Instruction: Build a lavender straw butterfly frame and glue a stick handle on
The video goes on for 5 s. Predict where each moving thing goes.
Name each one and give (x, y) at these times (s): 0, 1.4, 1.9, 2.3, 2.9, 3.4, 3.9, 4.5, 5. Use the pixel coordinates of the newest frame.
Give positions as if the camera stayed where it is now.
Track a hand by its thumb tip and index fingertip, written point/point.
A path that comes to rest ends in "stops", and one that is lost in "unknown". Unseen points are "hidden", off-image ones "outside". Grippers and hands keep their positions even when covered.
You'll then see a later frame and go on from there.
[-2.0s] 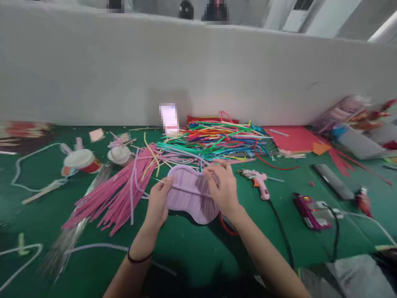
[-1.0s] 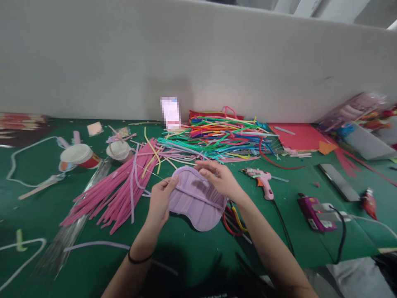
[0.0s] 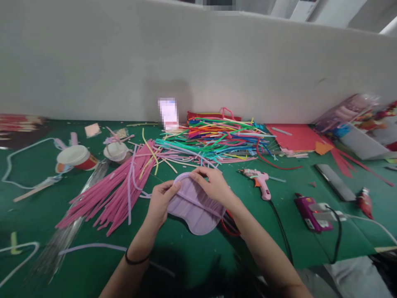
lavender pipe-cleaner butterfly frame: (195, 204) (196, 208) (194, 207) (192, 198) (188, 193) (184, 188) (178, 183) (175, 181) (185, 174)
left hand: (183, 184)/(181, 186) (185, 184)/(182, 187) (184, 186)/(182, 185) (179, 181)/(176, 181) (171, 177)/(167, 178) (162, 175)/(157, 180) (155, 175)/(154, 175) (152, 176)/(153, 173) (161, 171)/(163, 167)
right hand: (190, 174)/(188, 180) (198, 185)/(199, 190) (201, 187)/(200, 190) (206, 181)/(206, 186) (209, 176)/(208, 181) (208, 176)/(209, 185) (202, 182)/(206, 189) (203, 183)/(202, 184) (215, 174)/(213, 174)

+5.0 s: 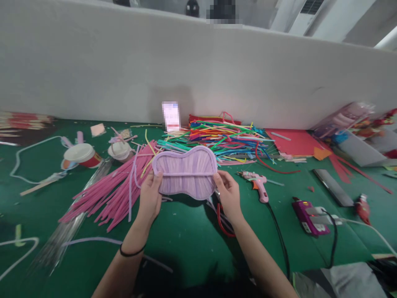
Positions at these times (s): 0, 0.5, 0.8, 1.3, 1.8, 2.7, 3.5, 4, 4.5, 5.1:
lavender pipe-cleaner butterfly frame: (185, 174) (185, 167) (193, 177) (186, 170) (179, 167) (172, 169) (176, 170) (187, 168) (202, 191) (203, 191)
pink hot glue gun: (258, 181) (258, 181) (258, 181) (258, 181) (258, 181) (258, 181) (263, 178) (260, 180) (254, 188) (226, 216)
left hand: (163, 170)/(164, 167) (156, 171)/(163, 165) (166, 182)/(168, 181) (177, 181)/(177, 171) (167, 174)/(170, 171) (173, 191)/(182, 175) (181, 194)/(188, 188) (174, 172)/(176, 176) (190, 183)/(189, 184) (186, 188)/(189, 184)
right hand: (214, 175)/(212, 175) (205, 180)/(205, 175) (219, 167)/(216, 164) (211, 172)/(207, 166) (208, 188)/(202, 186) (253, 190)/(267, 192) (256, 186)/(268, 187) (250, 185)/(264, 185) (242, 193)/(254, 189) (218, 223)/(219, 226)

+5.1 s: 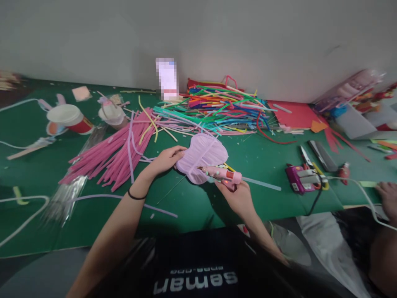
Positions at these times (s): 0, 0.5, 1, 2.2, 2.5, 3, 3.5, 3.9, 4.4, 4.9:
pink hot glue gun: (226, 175) (212, 190) (211, 185) (214, 189) (216, 190) (217, 191) (225, 189) (243, 176) (225, 178) (220, 178)
right hand: (217, 182)/(218, 186) (211, 193)/(211, 195) (211, 191)/(211, 199) (213, 194)/(217, 207) (215, 196)/(218, 208) (217, 196)/(223, 208) (225, 194)/(230, 206) (237, 182)/(248, 188) (225, 182)/(235, 176) (223, 183)/(230, 177)

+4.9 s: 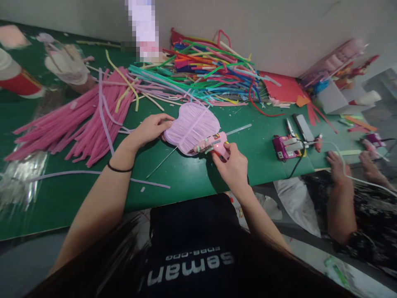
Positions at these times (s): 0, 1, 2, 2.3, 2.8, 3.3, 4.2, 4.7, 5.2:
lavender pipe-cleaner butterfly frame: (191, 128) (191, 129) (191, 129) (191, 129) (191, 129) (191, 129) (192, 129) (191, 129) (177, 142)
pink hot glue gun: (214, 144) (216, 144) (224, 143) (226, 142) (227, 140) (228, 135) (230, 130) (235, 128) (218, 141)
left hand: (173, 125)/(176, 124) (174, 125)/(176, 124) (174, 125)/(176, 124) (174, 125)/(177, 124) (174, 125)/(177, 124) (174, 125)/(176, 124) (174, 125)/(175, 125) (174, 125)/(175, 125) (161, 133)/(162, 131)
right hand: (215, 153)/(222, 147) (218, 152)/(224, 148) (227, 152)/(231, 147) (228, 150)/(232, 146) (228, 147)/(233, 143) (231, 143)/(234, 139) (234, 139)/(236, 136) (233, 137)/(241, 133) (217, 151)/(225, 145)

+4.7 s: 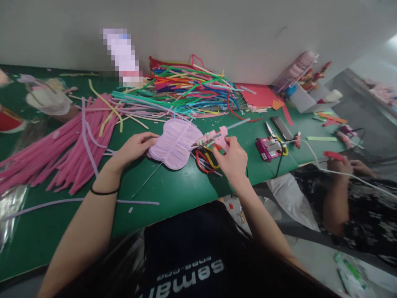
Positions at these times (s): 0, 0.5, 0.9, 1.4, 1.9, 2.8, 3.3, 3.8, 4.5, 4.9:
lavender pipe-cleaner butterfly frame: (176, 143) (163, 158) (163, 158) (163, 158) (162, 158) (157, 160) stops
pink hot glue gun: (216, 138) (202, 152) (203, 152) (203, 153) (204, 152) (206, 153) (208, 153) (211, 151) (206, 135) (202, 135)
left hand: (159, 142)/(161, 141) (147, 151)/(149, 149) (132, 142)/(134, 137) (150, 149)/(151, 146) (152, 152)/(152, 147) (146, 153)/(145, 149) stops
right hand: (215, 146)/(223, 142) (202, 161)/(209, 155) (204, 161)/(210, 156) (204, 162)/(209, 156) (209, 162)/(212, 156) (211, 163)/(213, 157) (213, 162)/(215, 157) (216, 159)/(218, 154) (207, 144)/(212, 139) (204, 144)/(208, 139)

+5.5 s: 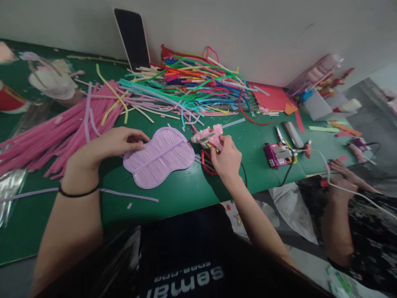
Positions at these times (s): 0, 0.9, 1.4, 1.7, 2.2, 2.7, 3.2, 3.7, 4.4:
pink hot glue gun: (211, 136) (214, 140) (215, 143) (216, 145) (216, 147) (215, 148) (215, 147) (216, 143) (214, 140)
right hand: (215, 146)/(217, 141) (218, 150)/(220, 146) (221, 154)/(222, 148) (222, 155)/(222, 151) (224, 158)/(224, 153) (220, 158)/(223, 152) (220, 156)/(222, 150) (223, 153)/(222, 146) (223, 149)/(221, 144)

